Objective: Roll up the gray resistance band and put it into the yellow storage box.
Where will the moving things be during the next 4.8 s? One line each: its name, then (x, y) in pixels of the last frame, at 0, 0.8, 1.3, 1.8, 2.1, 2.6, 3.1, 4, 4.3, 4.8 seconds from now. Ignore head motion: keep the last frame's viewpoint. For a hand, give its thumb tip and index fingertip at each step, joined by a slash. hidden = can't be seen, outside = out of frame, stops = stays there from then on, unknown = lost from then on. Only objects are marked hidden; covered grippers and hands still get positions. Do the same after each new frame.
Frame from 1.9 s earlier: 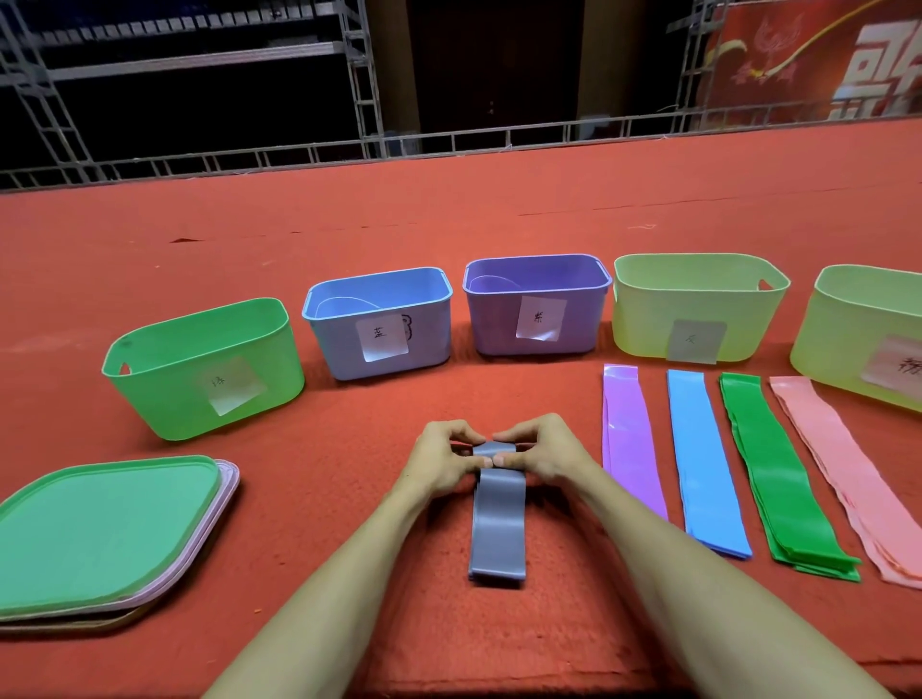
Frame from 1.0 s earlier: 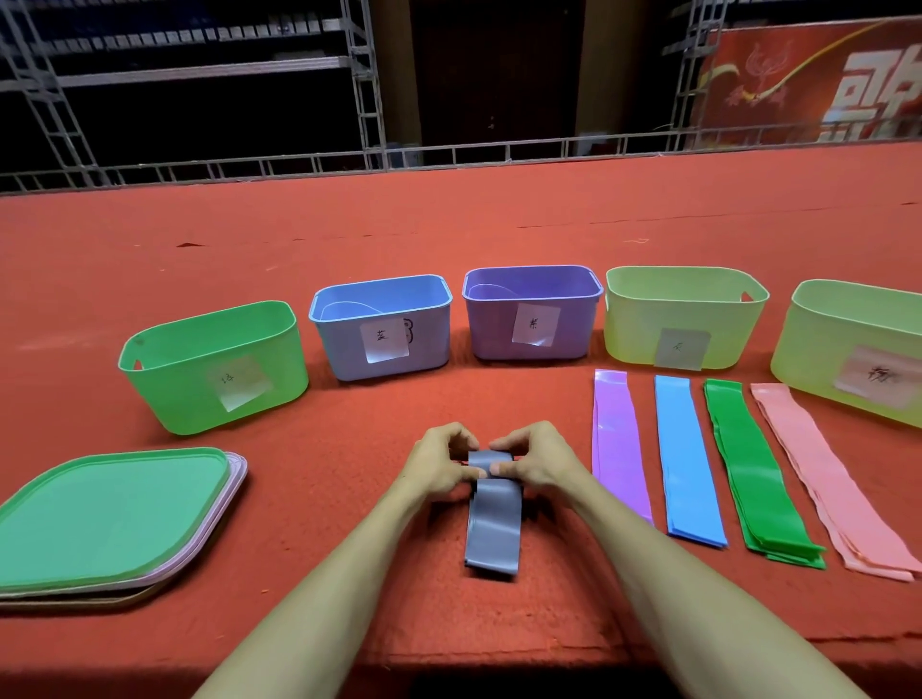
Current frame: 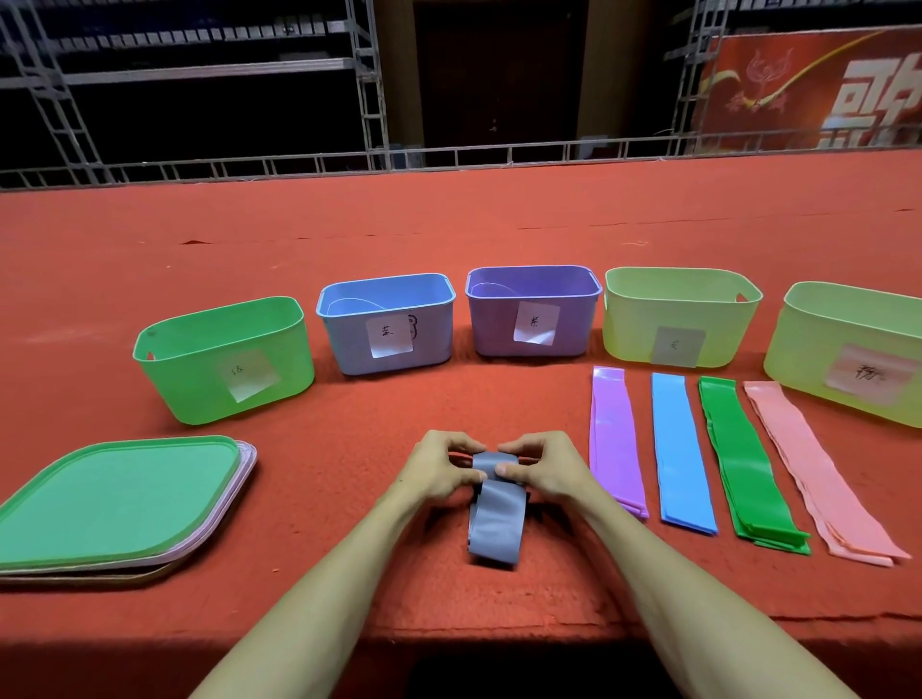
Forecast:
gray resistance band: (497, 507) (503, 516) (506, 524) (512, 524) (513, 527) (513, 526) (513, 539) (526, 546) stops
left hand: (482, 477)/(483, 451) (484, 493)/(478, 468) (483, 500)/(476, 479) (495, 518)/(486, 487) (492, 511)/(487, 492) (502, 533)/(493, 500) (499, 533)/(493, 510) (515, 574)/(512, 525) (517, 572)/(518, 515) (524, 554)/(517, 519)
right hand: (495, 470)/(498, 452) (494, 478)/(497, 454) (500, 508)/(503, 481) (502, 501)/(499, 480) (504, 519)/(502, 491) (515, 520)/(528, 513) (507, 548)/(505, 508) (524, 566)/(516, 517) (526, 571)/(521, 510) (524, 580)/(534, 530)

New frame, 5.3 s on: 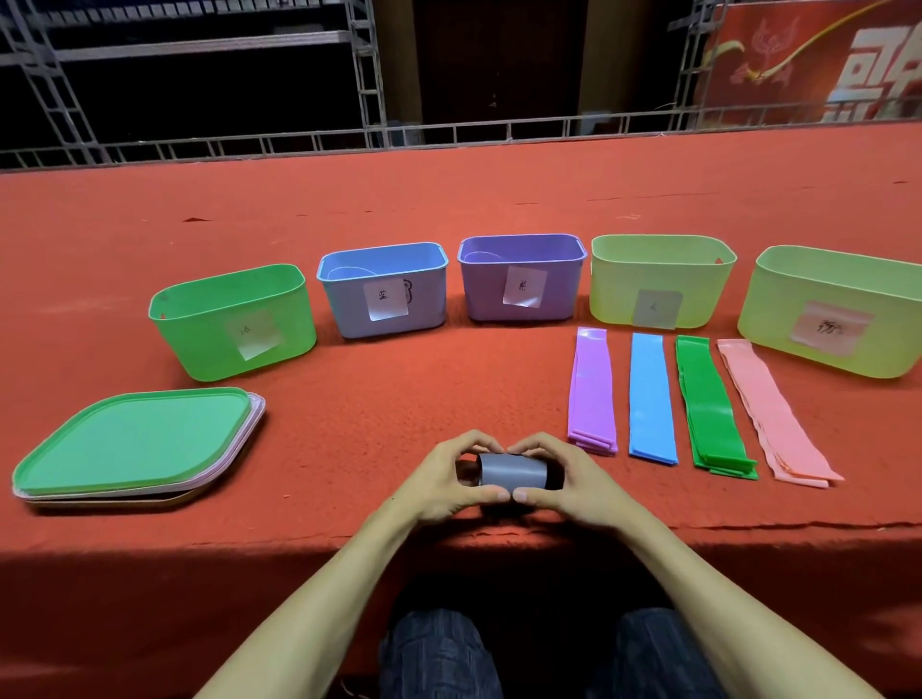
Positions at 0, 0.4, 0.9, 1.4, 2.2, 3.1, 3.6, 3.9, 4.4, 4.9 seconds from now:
gray resistance band: (513, 473) (512, 476) (509, 477) (510, 477) (508, 477) (536, 427) (606, 356) (641, 309) (667, 233) (664, 238)
left hand: (504, 492)/(501, 456) (504, 496)/(503, 453) (503, 497)/(504, 453) (503, 499)/(504, 452) (494, 498)/(501, 456) (518, 448)/(529, 414) (592, 372)/(589, 337) (624, 320)/(630, 296) (656, 244)/(662, 222) (654, 250)/(656, 229)
right hand: (510, 494)/(510, 455) (512, 499)/(510, 454) (518, 501)/(510, 453) (517, 503)/(509, 451) (516, 503)/(511, 450) (545, 454)/(539, 417) (616, 380)/(612, 352) (650, 330)/(646, 302) (677, 249)/(671, 225) (670, 253)/(667, 230)

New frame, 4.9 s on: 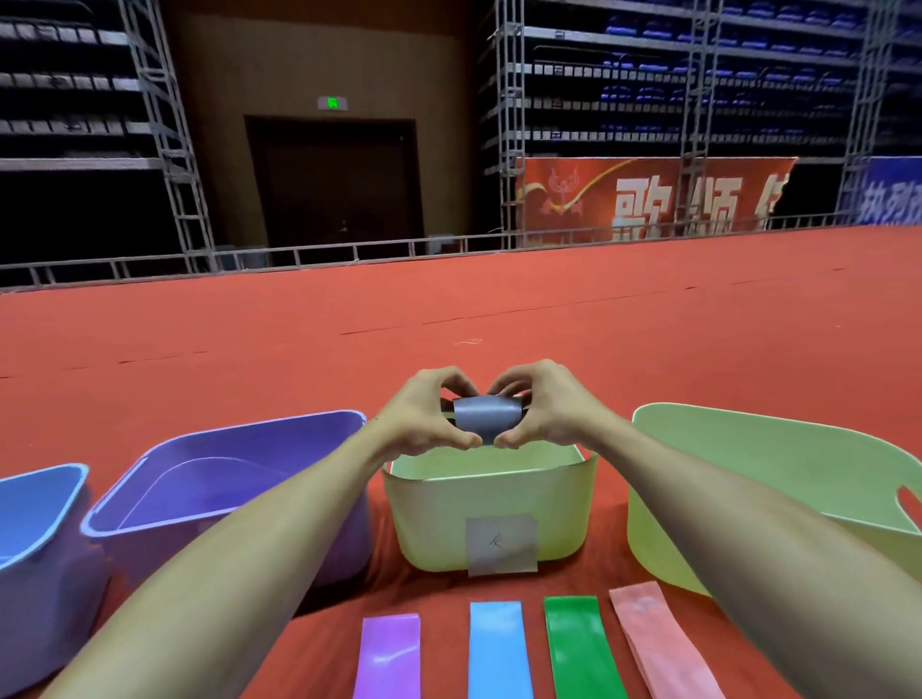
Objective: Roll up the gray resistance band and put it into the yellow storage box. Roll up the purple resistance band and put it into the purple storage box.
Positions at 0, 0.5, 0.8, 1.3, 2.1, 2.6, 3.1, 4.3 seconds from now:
gray resistance band: (487, 418) (489, 443) (519, 462) hidden hidden hidden hidden hidden
purple resistance band: (389, 663) (389, 663) (389, 663) (389, 663) outside outside (432, 652) outside
left hand: (475, 443)/(475, 402) (482, 469)/(482, 428) (479, 454)/(480, 417) outside/(381, 695) outside outside outside unknown
right hand: (503, 443)/(491, 403) (495, 469)/(489, 427) (490, 455)/(488, 420) (428, 686)/(432, 626) (388, 686)/(389, 656) (401, 671)/(390, 659) (376, 605)/(362, 588) outside

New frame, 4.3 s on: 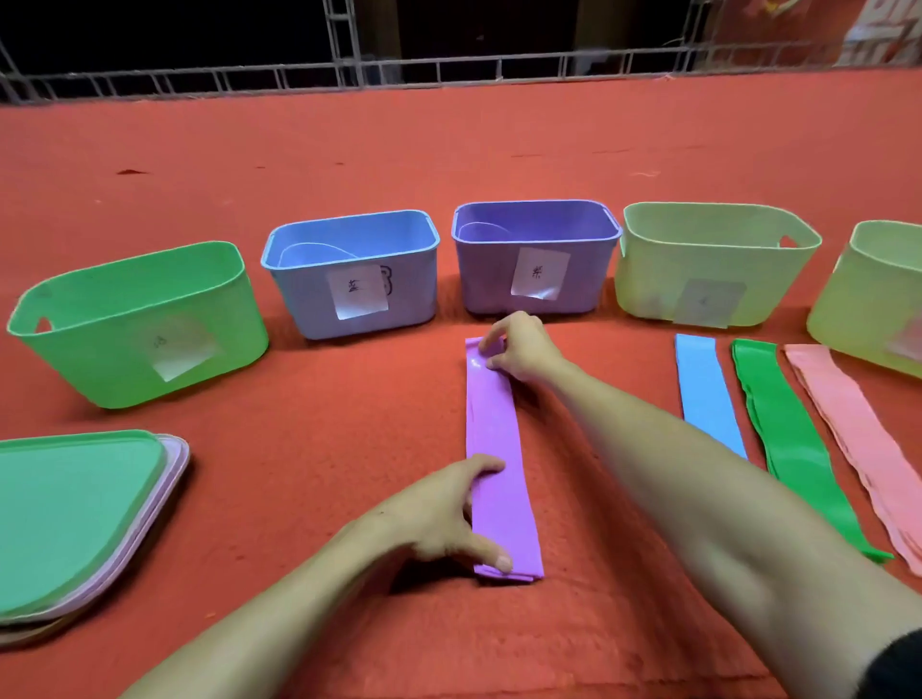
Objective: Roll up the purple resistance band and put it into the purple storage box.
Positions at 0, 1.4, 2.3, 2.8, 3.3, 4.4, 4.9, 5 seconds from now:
purple resistance band: (497, 451) (503, 506) (496, 492) (495, 498) (501, 504) (515, 513) (509, 519) (506, 518)
left hand: (512, 562)/(503, 454) (470, 352)/(475, 350) (471, 356)/(472, 353) (473, 361)/(473, 361) (473, 353)/(474, 357) (482, 367)/(479, 366) (486, 373)/(479, 367) (485, 374)/(480, 369)
right hand: (493, 366)/(482, 355) (493, 369)/(488, 354) (483, 346)/(478, 353) (479, 354)/(481, 359) (481, 366)/(487, 371) (482, 363)/(483, 362) (480, 371)/(492, 371) (482, 373)/(492, 371)

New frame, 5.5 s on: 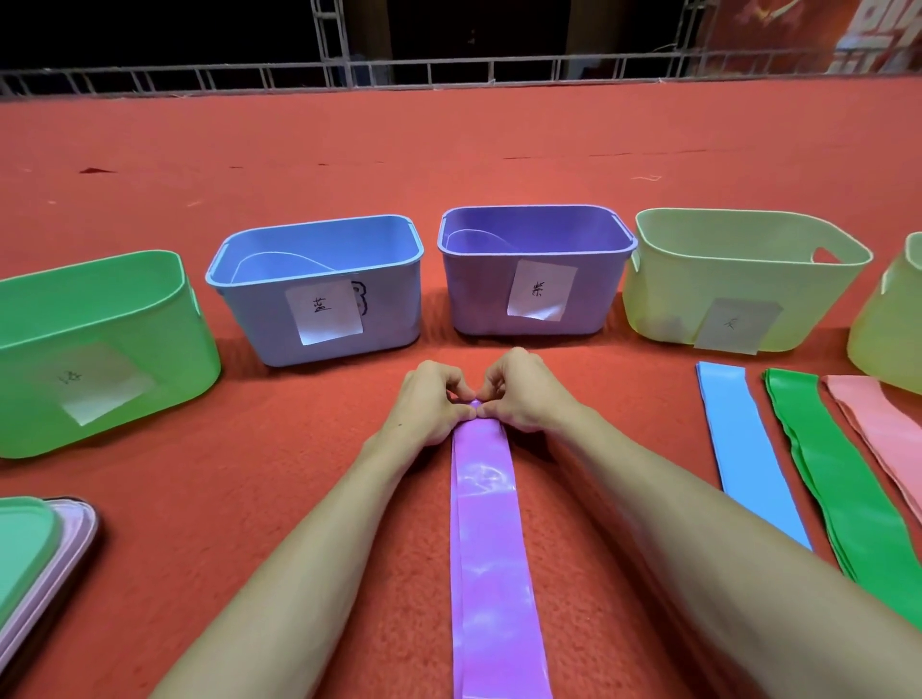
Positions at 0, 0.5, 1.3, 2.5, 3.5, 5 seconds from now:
left hand: (475, 411)/(470, 402) (468, 412)/(470, 409) (474, 412)/(470, 404) (468, 426)/(466, 419) (477, 436)/(468, 428) (465, 460)/(467, 446)
right hand: (475, 410)/(487, 407) (477, 411)/(484, 411) (479, 415)/(482, 415) (471, 426)/(474, 413) (472, 432)/(478, 429) (492, 451)/(482, 436)

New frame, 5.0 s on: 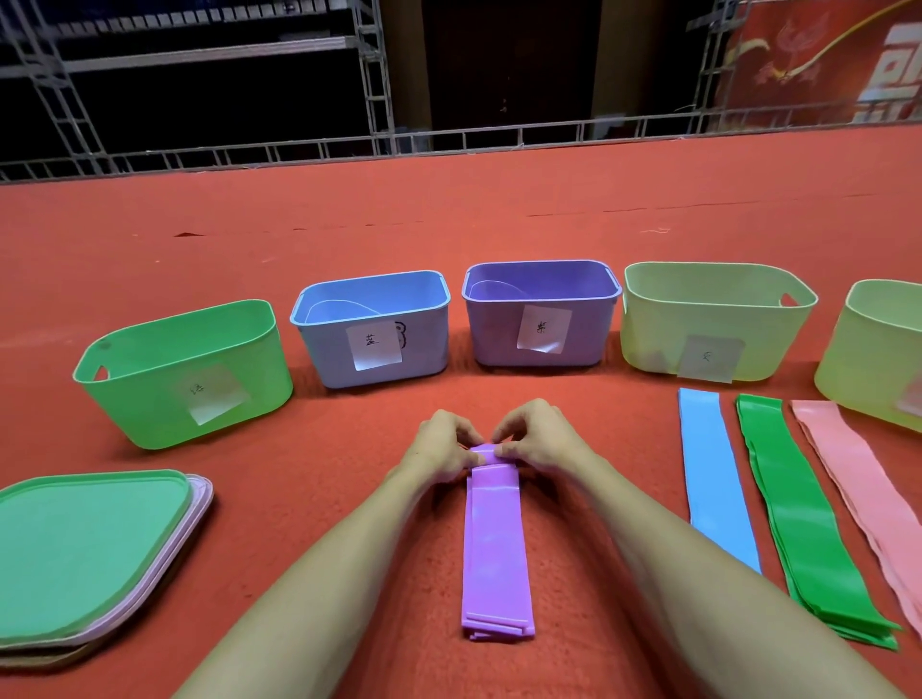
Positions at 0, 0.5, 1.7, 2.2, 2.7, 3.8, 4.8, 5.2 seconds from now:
purple resistance band: (496, 539) (496, 543) (497, 554) (497, 557) (498, 561) (499, 572) (504, 588) (504, 590)
left hand: (478, 460)/(481, 450) (480, 458)/(486, 457) (474, 474)/(481, 474) (480, 487)/(480, 480) (486, 502)/(478, 498) (477, 524)/(489, 504) (476, 542)/(483, 538) (477, 569)/(484, 545)
right hand: (499, 452)/(492, 440) (492, 463)/(492, 455) (498, 488)/(494, 478) (488, 482)/(491, 481) (484, 496)/(499, 498) (503, 526)/(501, 516) (500, 560)/(499, 536) (499, 579)/(500, 546)

